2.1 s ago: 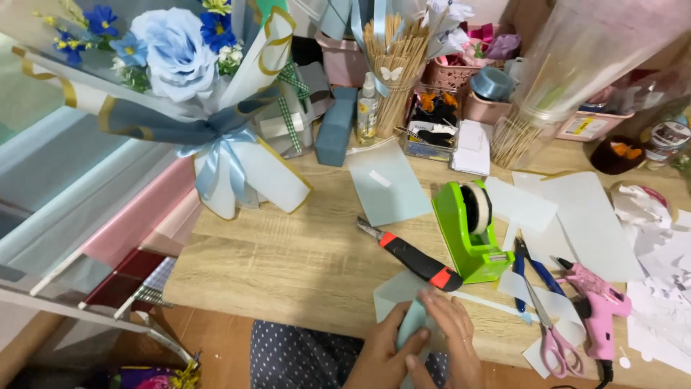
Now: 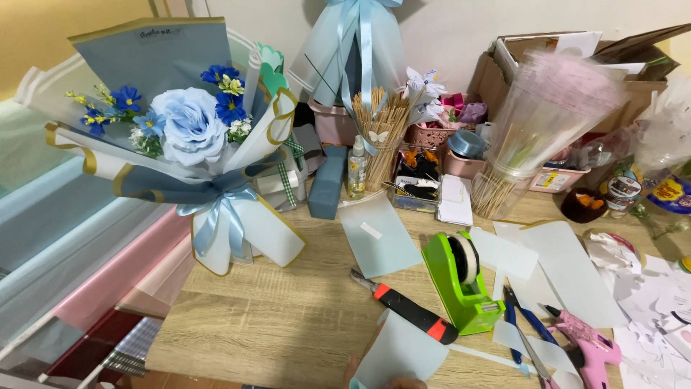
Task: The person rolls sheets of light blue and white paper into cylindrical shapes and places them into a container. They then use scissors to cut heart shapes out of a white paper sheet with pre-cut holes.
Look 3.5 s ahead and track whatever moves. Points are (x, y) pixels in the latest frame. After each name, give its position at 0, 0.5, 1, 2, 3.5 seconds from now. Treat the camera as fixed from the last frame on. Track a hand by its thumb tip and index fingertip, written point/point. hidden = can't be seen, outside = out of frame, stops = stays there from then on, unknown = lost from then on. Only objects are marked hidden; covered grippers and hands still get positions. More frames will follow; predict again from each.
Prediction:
small light blue paper sheet: hidden (391, 354) (403, 350) (425, 356) (392, 344)

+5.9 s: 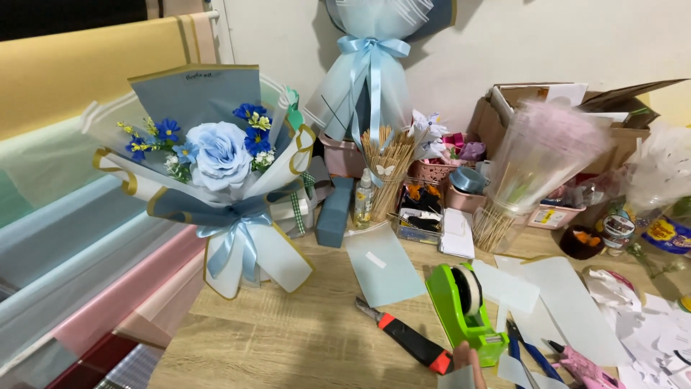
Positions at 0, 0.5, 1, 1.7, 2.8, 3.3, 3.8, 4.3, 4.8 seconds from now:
small light blue paper sheet: hidden hidden outside outside outside outside outside outside (415, 322)

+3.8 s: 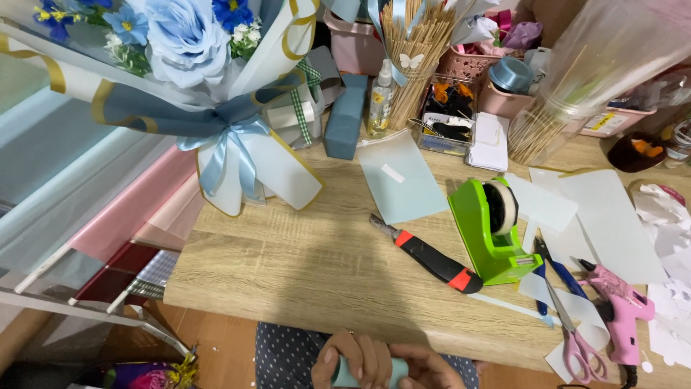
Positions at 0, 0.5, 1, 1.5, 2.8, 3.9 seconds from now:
small light blue paper sheet: (369, 373) (395, 332) (434, 239) (450, 218) (273, 345) (516, 117)
left hand: (334, 350)/(357, 377) (295, 329)/(325, 309) (221, 322)/(218, 311) (194, 336)/(193, 331) (280, 318)/(280, 328) (390, 153)/(399, 144)
right hand: (400, 379)/(395, 346) (421, 350)/(419, 330) (444, 281)/(440, 254) (450, 270)/(457, 239) (371, 292)/(356, 277) (535, 119)/(536, 106)

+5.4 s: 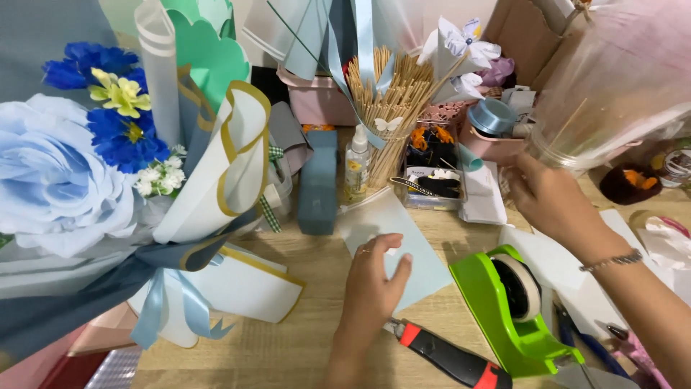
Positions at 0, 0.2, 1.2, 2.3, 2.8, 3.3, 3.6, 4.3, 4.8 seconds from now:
blue-white gradient paper sheet: (402, 246) (402, 246) (388, 254) outside outside outside outside outside outside
left hand: (403, 259)/(399, 240) (422, 299)/(405, 258) outside outside outside outside outside outside outside
right hand: (512, 181)/(507, 174) (556, 225)/(547, 212) (411, 271)/(423, 228) outside/(528, 379) outside outside outside outside outside

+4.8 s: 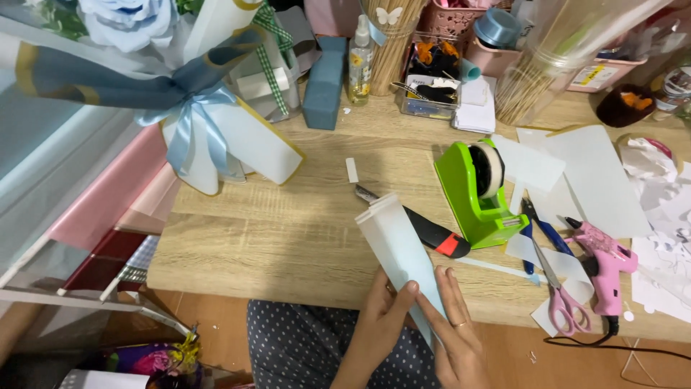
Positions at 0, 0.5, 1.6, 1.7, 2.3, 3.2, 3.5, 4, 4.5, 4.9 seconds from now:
blue-white gradient paper sheet: (403, 265) (399, 266) (408, 274) (416, 274) (429, 268) (398, 261) (399, 254) (523, 154) (501, 66) (484, 65)
left hand: (414, 282)/(416, 266) (402, 275)/(400, 259) (413, 297)/(406, 285) (418, 300)/(409, 287) (432, 304)/(419, 292) (397, 284)/(384, 257) (398, 278)/(390, 260) (334, 245)/(331, 227) (335, 250)/(338, 234) (333, 251)/(339, 238)
right hand: (439, 324)/(419, 290) (414, 349)/(415, 299) (425, 317)/(427, 290) (427, 314)/(441, 287) (433, 313)/(444, 288) (414, 331)/(430, 298) (411, 329)/(428, 300) (550, 220)/(561, 196) (521, 87)/(516, 66) (500, 70)/(504, 83)

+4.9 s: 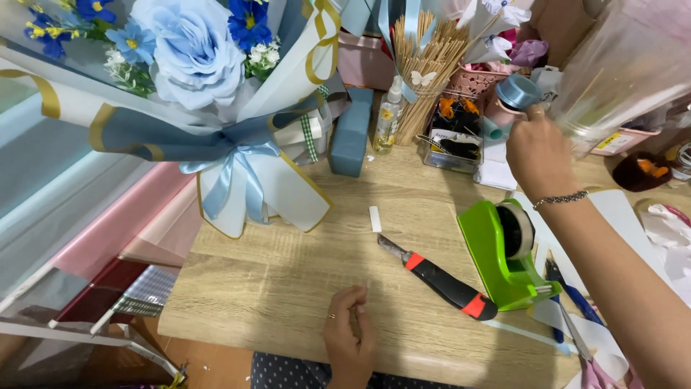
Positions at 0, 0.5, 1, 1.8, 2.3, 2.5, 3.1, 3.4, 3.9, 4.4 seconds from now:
blue-white gradient paper sheet: (507, 128) (503, 122) (503, 121) (494, 128) (494, 129) (493, 129) (512, 123) (523, 121) stops
white paper sheet with gold edge: (632, 238) (632, 238) (632, 238) (632, 238) (632, 238) (632, 238) (632, 238) (632, 238) (621, 239) outside
left hand: (358, 307)/(365, 293) (356, 307)/(366, 295) (356, 307)/(366, 297) (358, 306)/(367, 296) (357, 306)/(367, 295) (357, 305)/(367, 294) (356, 306)/(366, 295) (356, 307)/(366, 296) (361, 308)/(369, 296) (376, 321)/(383, 307)
right hand: (527, 136)/(530, 148) (525, 106)/(520, 112) (521, 115)/(516, 115) (507, 134)/(509, 140) (512, 136)/(506, 135) (514, 138)/(507, 137) (536, 120)/(532, 97) (628, 166)/(610, 162) (631, 269)/(659, 265) outside

